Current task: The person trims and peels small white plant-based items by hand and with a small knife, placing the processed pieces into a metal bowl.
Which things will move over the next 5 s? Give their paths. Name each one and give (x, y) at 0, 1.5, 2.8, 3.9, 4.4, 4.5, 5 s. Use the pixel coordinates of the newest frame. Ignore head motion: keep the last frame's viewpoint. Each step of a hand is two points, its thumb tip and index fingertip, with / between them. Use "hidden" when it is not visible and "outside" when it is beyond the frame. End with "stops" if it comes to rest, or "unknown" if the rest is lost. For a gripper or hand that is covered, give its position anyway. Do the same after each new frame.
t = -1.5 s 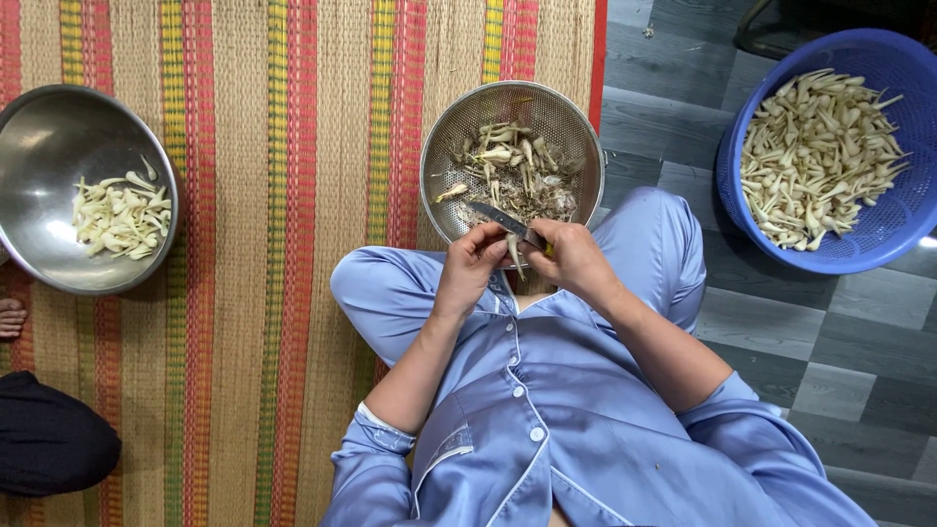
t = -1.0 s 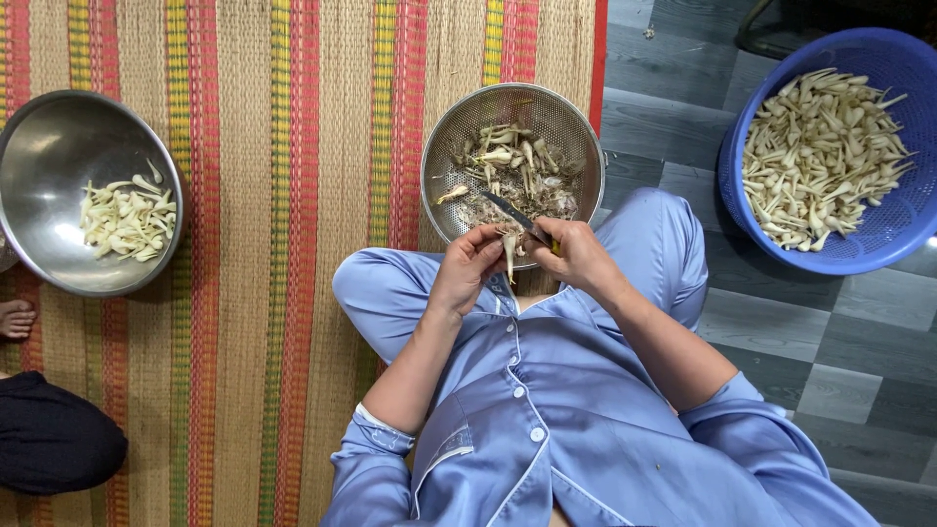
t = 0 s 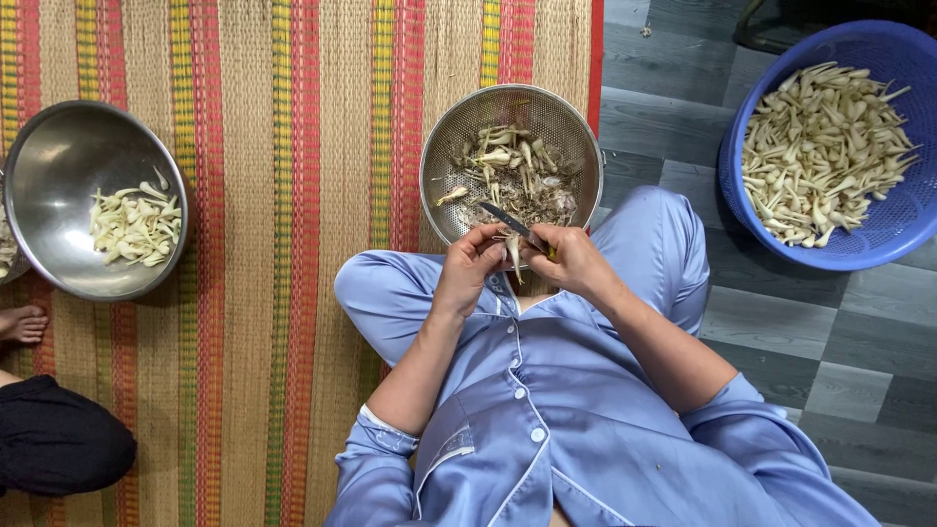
small knife with yellow handle: (533, 237) (580, 196) (539, 232) (546, 233) stops
left hand: (503, 245)/(504, 226) (516, 274)/(515, 248) (512, 246)/(513, 244) (530, 247)/(525, 248) stops
right hand: (528, 255)/(536, 257) (557, 211)/(552, 212) (528, 246)/(541, 259) (530, 247)/(546, 263) (534, 246)/(547, 260) (533, 248)/(545, 260) (533, 244)/(540, 257)

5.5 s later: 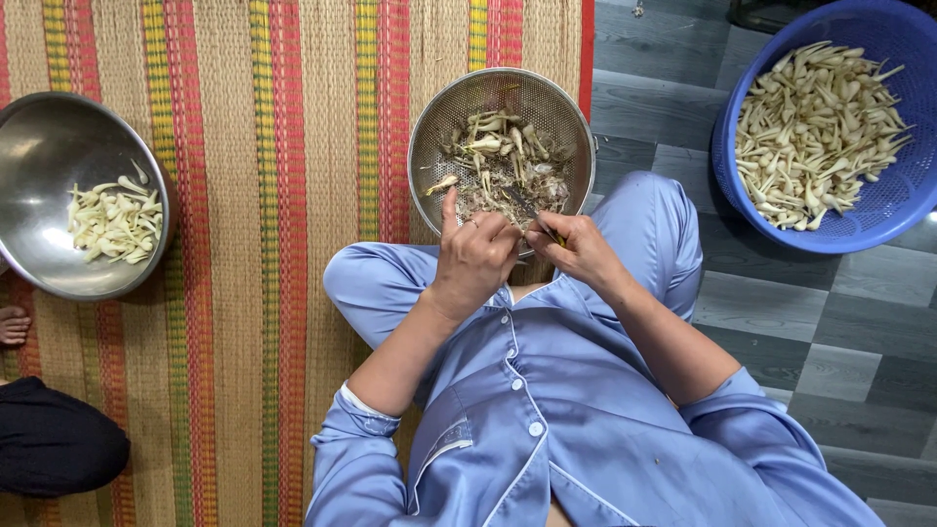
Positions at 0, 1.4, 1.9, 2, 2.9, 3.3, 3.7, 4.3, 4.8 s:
small knife with yellow handle: (542, 222) (550, 239) (535, 224) (518, 230) (518, 242) (520, 251) (546, 236) (508, 246) (501, 244)
white scallion bulb with long stem: (520, 236) (506, 219) (486, 215) (484, 214) (487, 227) (489, 231) (488, 225) (476, 227) (471, 232)
left hand: (522, 236)/(517, 237) (505, 221)/(503, 194) (498, 226)/(484, 205) (494, 222)/(479, 201) (493, 235)/(488, 220) (491, 236)/(490, 224) (490, 234)/(490, 216) (484, 231)/(481, 209) (487, 235)/(478, 220)
right hand: (525, 236)/(541, 249) (532, 234)/(523, 239) (531, 239)/(532, 184) (522, 244)/(509, 203) (517, 242)/(499, 214) (511, 237)/(499, 222) (539, 217)/(526, 194) (511, 255)/(500, 205) (507, 253)/(488, 217)

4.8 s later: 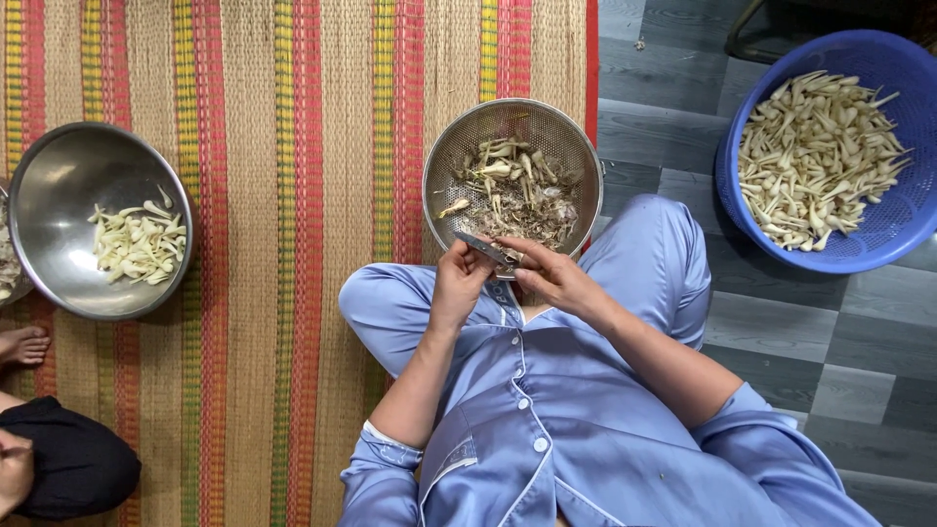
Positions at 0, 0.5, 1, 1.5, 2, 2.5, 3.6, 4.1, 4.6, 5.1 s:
small knife with yellow handle: (514, 265) (514, 269) (510, 250) (481, 268) (505, 265) (528, 259) (566, 258) (558, 253) (542, 275) (519, 275)
white scallion bulb with long stem: (485, 253) (491, 269) (467, 252) (462, 251) (485, 251) (508, 254) (505, 243) (484, 243) (477, 249) (474, 257)
left hand: (500, 256)/(491, 242) (496, 276)/(493, 269) (469, 262)/(469, 238) (472, 261)/(463, 241) (494, 259)/(482, 241) (517, 259)/(506, 244) (516, 252)/(511, 225) (480, 233)/(475, 227) (491, 243)/(472, 234) (487, 253)/(475, 244)
right hand: (519, 273)/(501, 239) (498, 262)/(491, 249) (509, 257)/(504, 218) (484, 277)/(472, 237) (512, 274)/(497, 244) (534, 266)/(519, 244) (556, 234)/(539, 221) (531, 237)/(536, 227) (534, 258)/(515, 231) (516, 263)/(504, 243)

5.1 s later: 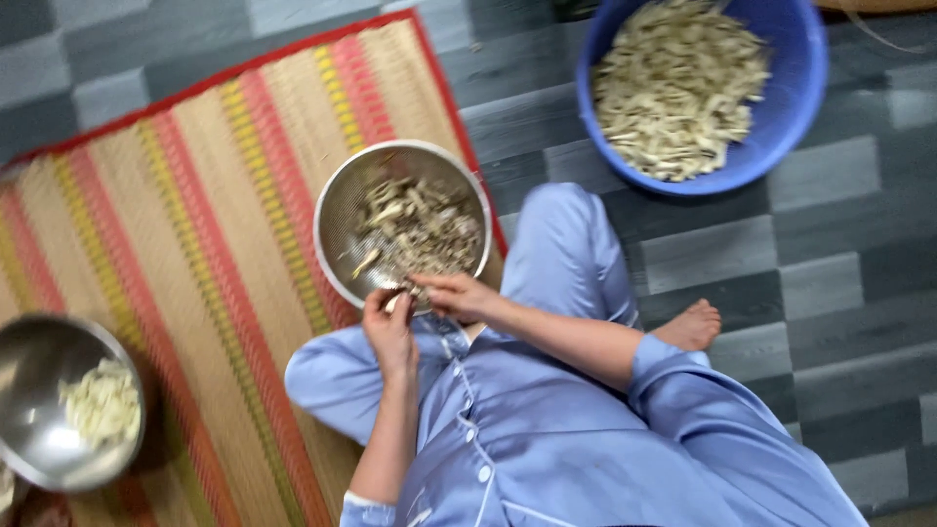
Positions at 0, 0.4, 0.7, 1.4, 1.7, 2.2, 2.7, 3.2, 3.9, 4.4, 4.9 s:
small knife with yellow handle: (436, 305) (458, 289) (485, 295) (467, 268) (469, 264) (467, 262) (464, 264) (468, 257) (445, 265) (465, 256) (463, 265)
white scallion bulb with long stem: (394, 302) (414, 276) (491, 210) hidden hidden hidden hidden hidden hidden hidden hidden
small white scallion bulb: hidden hidden hidden hidden hidden hidden hidden (378, 266) (410, 280) (403, 281) (431, 266)
left hand: (405, 293)/(390, 290) (401, 267)/(409, 263) (501, 212)/(499, 195) (427, 300)/(425, 291) (440, 287)/(419, 256) (411, 289)/(412, 270) (398, 252)/(383, 243) (390, 262)/(386, 254) (423, 278)/(414, 267) (404, 299)/(396, 277) (425, 277)/(419, 264)
right hand: (428, 295)/(412, 280) (441, 273)/(429, 262) (442, 260)/(427, 260) (451, 263)/(437, 257) (455, 259)/(440, 252) (454, 259)/(437, 251) (451, 263)/(435, 257) (446, 260)/(445, 258) (425, 272)/(425, 269) (447, 261)/(444, 264) (438, 266)/(439, 269)

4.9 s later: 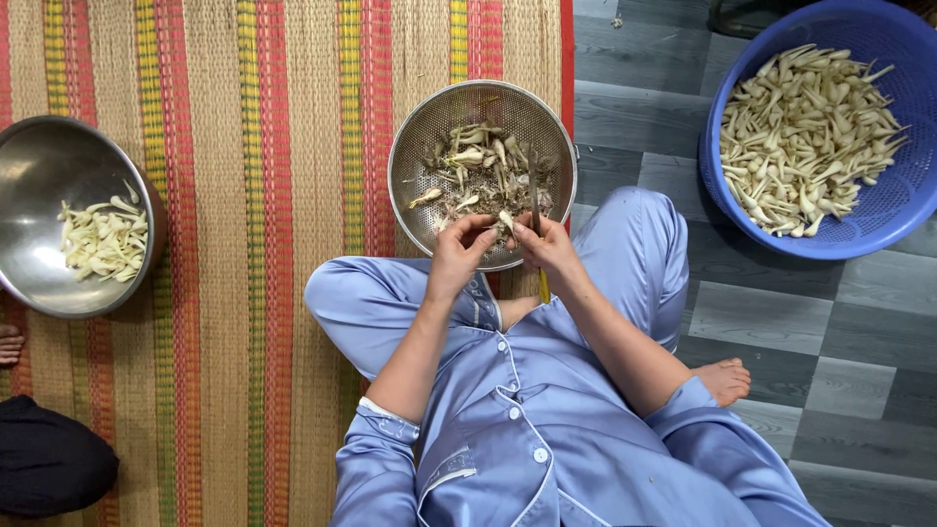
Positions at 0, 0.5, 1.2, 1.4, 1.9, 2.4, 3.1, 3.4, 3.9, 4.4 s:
small knife with yellow handle: (537, 231) (537, 236) (525, 226) (527, 236) (527, 238) (529, 236) (521, 243) (521, 244) (525, 242) (541, 232)
small white scallion bulb: (505, 221) (499, 233) (501, 244) (500, 249) (493, 258) (495, 238) (500, 250) stops
left hand: (497, 229)/(493, 214) (499, 237)/(496, 228) (500, 238)/(501, 224) (498, 242)/(498, 226) (492, 254)/(500, 242) (491, 241)/(487, 218) (495, 251)/(493, 232) (501, 265)/(496, 234) stops
right hand: (513, 223)/(511, 227) (506, 236)/(506, 226) (512, 237)/(514, 237) (513, 245)/(511, 241) (509, 249)/(505, 250) (511, 249)/(523, 252) (514, 258)/(521, 258) (516, 260)/(522, 254) (518, 258)/(523, 260) (526, 248)/(524, 250)

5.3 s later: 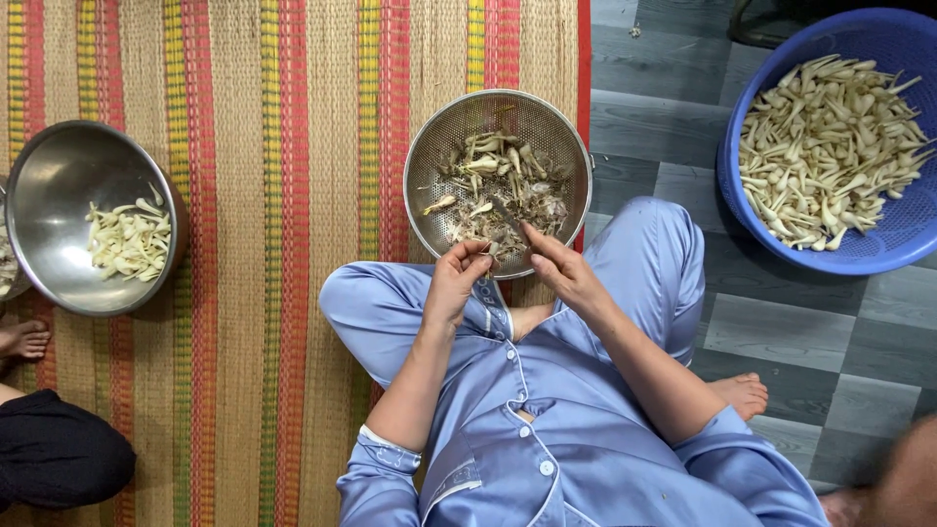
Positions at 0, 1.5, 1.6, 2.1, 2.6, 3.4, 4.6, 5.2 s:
small knife with yellow handle: (530, 244) (526, 279) (525, 280) (529, 271) (543, 260) (508, 252) (513, 256) (537, 251)
small white scallion bulb: (485, 259) (494, 265) (495, 265) (498, 274) (481, 256) (488, 269) (441, 259) (433, 253)
left hand: (492, 258)/(489, 242) (491, 269)/(493, 257) (492, 269)/(494, 258) (495, 278)/(497, 267) (485, 268)/(479, 237) (498, 280)/(492, 259) (444, 269)/(444, 245) (435, 251)/(432, 235)
right hand: (536, 259)/(525, 224) (519, 274)/(510, 261) (517, 274)/(510, 261) (510, 253)/(505, 243) (525, 234)/(515, 238) (494, 271)/(495, 260) (491, 194)/(496, 201) (507, 225)/(511, 224)

